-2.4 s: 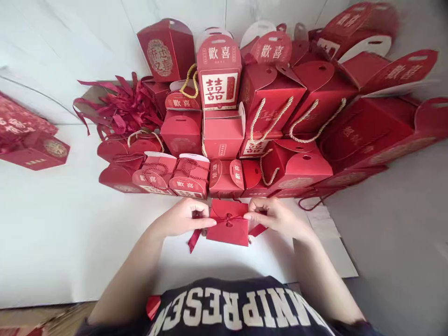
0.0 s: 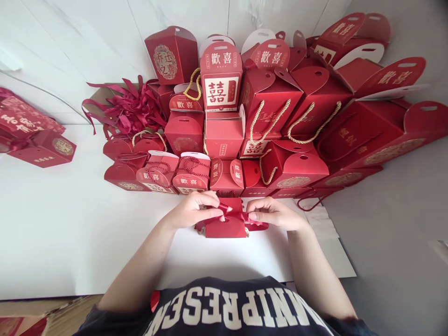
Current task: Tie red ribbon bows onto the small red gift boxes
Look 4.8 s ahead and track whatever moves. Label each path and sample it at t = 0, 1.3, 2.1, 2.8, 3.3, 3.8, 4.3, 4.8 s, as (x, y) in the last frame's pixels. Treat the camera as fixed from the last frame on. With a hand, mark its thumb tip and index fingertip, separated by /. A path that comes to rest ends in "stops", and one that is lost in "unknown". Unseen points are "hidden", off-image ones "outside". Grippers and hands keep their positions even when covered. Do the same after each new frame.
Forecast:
small red gift box: (227, 222) (226, 222) (226, 222) (227, 217) (226, 217) (226, 217) (225, 217) (222, 213)
red satin ribbon: (232, 214) (225, 211) (225, 213) (225, 213) (225, 214) (225, 214) (225, 214) (222, 208)
left hand: (224, 213)/(226, 220) (229, 215)/(221, 222) (228, 222)/(226, 217) (210, 212)/(202, 222) (213, 210)/(206, 219) (215, 213)/(208, 220) (213, 209)/(205, 216) (207, 202)/(200, 209)
right hand: (249, 216)/(251, 222) (232, 209)/(228, 214) (231, 210)/(227, 207) unknown

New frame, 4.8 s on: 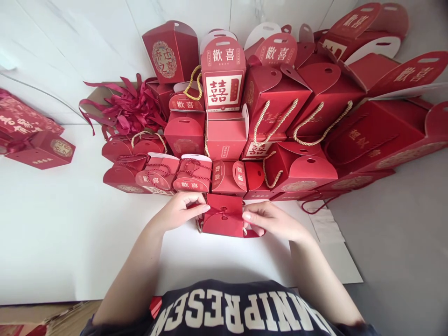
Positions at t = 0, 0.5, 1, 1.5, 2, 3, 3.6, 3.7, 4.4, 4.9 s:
red satin ribbon: (225, 213) (227, 210) (228, 214) (227, 214) (231, 215) (221, 214) (235, 216) (236, 216) (231, 213) (232, 212)
left hand: (209, 206)/(201, 213) (211, 208)/(203, 215) (216, 221)/(205, 223) (208, 228)/(203, 234) (230, 224)/(232, 226) (226, 220)/(224, 220) (223, 217)/(224, 217) (223, 217)/(225, 218) (222, 218)/(224, 220) (220, 217)/(222, 216)
right hand: (244, 213)/(252, 228) (246, 204)/(257, 217) (238, 209)/(241, 217) (240, 204)/(247, 209) (237, 205)/(244, 208) (230, 218)/(218, 218) (265, 215)/(261, 223) (260, 211)/(258, 223) (243, 212)/(252, 219) (247, 206)/(241, 196)

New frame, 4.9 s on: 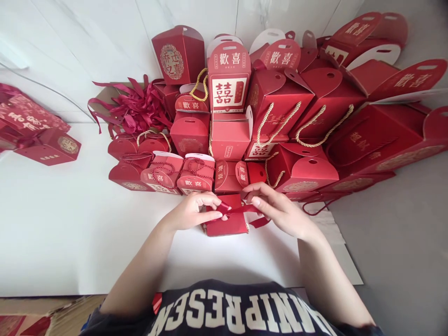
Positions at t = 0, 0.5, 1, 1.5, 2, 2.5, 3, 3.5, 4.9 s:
red satin ribbon: (234, 210) (224, 214) (226, 215) (228, 215) (228, 212) (228, 215) stops
left hand: (222, 215)/(224, 214) (207, 209)/(201, 222) (219, 216)/(207, 222) (219, 218)/(209, 223) (219, 216)/(211, 224) (219, 218)/(207, 227) (211, 239)/(215, 239) (231, 223)/(231, 226) (228, 220)/(227, 217)
right hand: (250, 204)/(243, 195) (242, 212)/(241, 215) (237, 213)/(236, 213) (243, 213)/(237, 213) (254, 208)/(249, 201) (244, 208)/(244, 207) (244, 207)/(242, 208) (243, 207)/(241, 208) (237, 214)/(230, 217)

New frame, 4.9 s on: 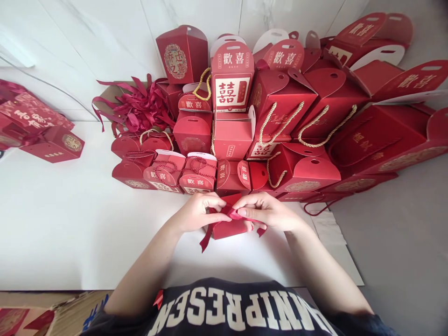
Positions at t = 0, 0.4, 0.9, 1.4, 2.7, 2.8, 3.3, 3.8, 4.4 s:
red satin ribbon: (233, 214) (220, 212) (228, 213) (228, 215) (233, 216) (232, 218) (229, 215) (232, 212) (229, 214)
left hand: (230, 219)/(229, 216) (230, 219)/(225, 219) (231, 216)/(223, 214) (228, 210)/(221, 213) (220, 211)/(225, 215) (221, 211)/(226, 216) (219, 214)/(212, 217) (225, 209)/(222, 213) (209, 208)/(207, 226)
right hand: (239, 212)/(232, 216) (232, 218)/(218, 214) (237, 206)/(236, 213) (232, 213)/(232, 214) (238, 208)/(233, 211) (234, 212)/(230, 214) (234, 215)/(231, 217) (233, 218)/(238, 219) (259, 204)/(257, 228)

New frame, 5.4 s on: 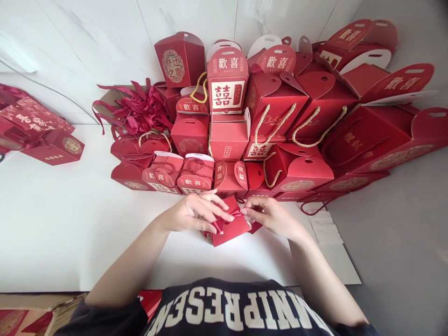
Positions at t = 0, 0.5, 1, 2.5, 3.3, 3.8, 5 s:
red satin ribbon: (231, 215) (229, 216) (223, 215) (219, 212) (227, 216) stops
left hand: (220, 233)/(222, 237) (226, 214)/(226, 221) (226, 219)/(228, 218) (221, 217)/(223, 210) (221, 209)/(223, 215) (218, 209)/(211, 215) (204, 213)/(206, 218)
right hand: (243, 209)/(249, 220) (247, 215)/(253, 226) (230, 216)/(220, 217) (230, 219)/(226, 218) (230, 214)/(226, 212) (233, 213)/(227, 211) (248, 213)/(246, 214)

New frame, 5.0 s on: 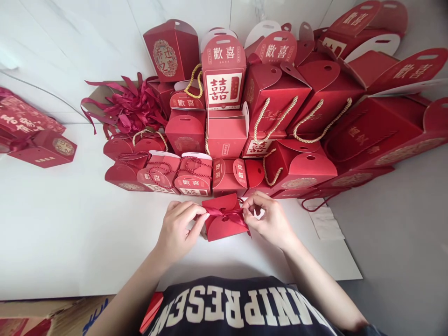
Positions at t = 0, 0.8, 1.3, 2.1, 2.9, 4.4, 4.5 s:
left hand: (203, 214)/(205, 219) (197, 218)/(205, 218) (201, 209)/(209, 208) (199, 208)/(212, 209) (214, 210)/(206, 219) (214, 210)/(208, 225) (215, 210)/(209, 225)
right hand: (247, 213)/(246, 214) (238, 207)/(232, 202) (230, 212)/(235, 216) (232, 213)/(240, 218) (232, 212)/(242, 220) (248, 207)/(257, 220) (248, 219)/(257, 233)

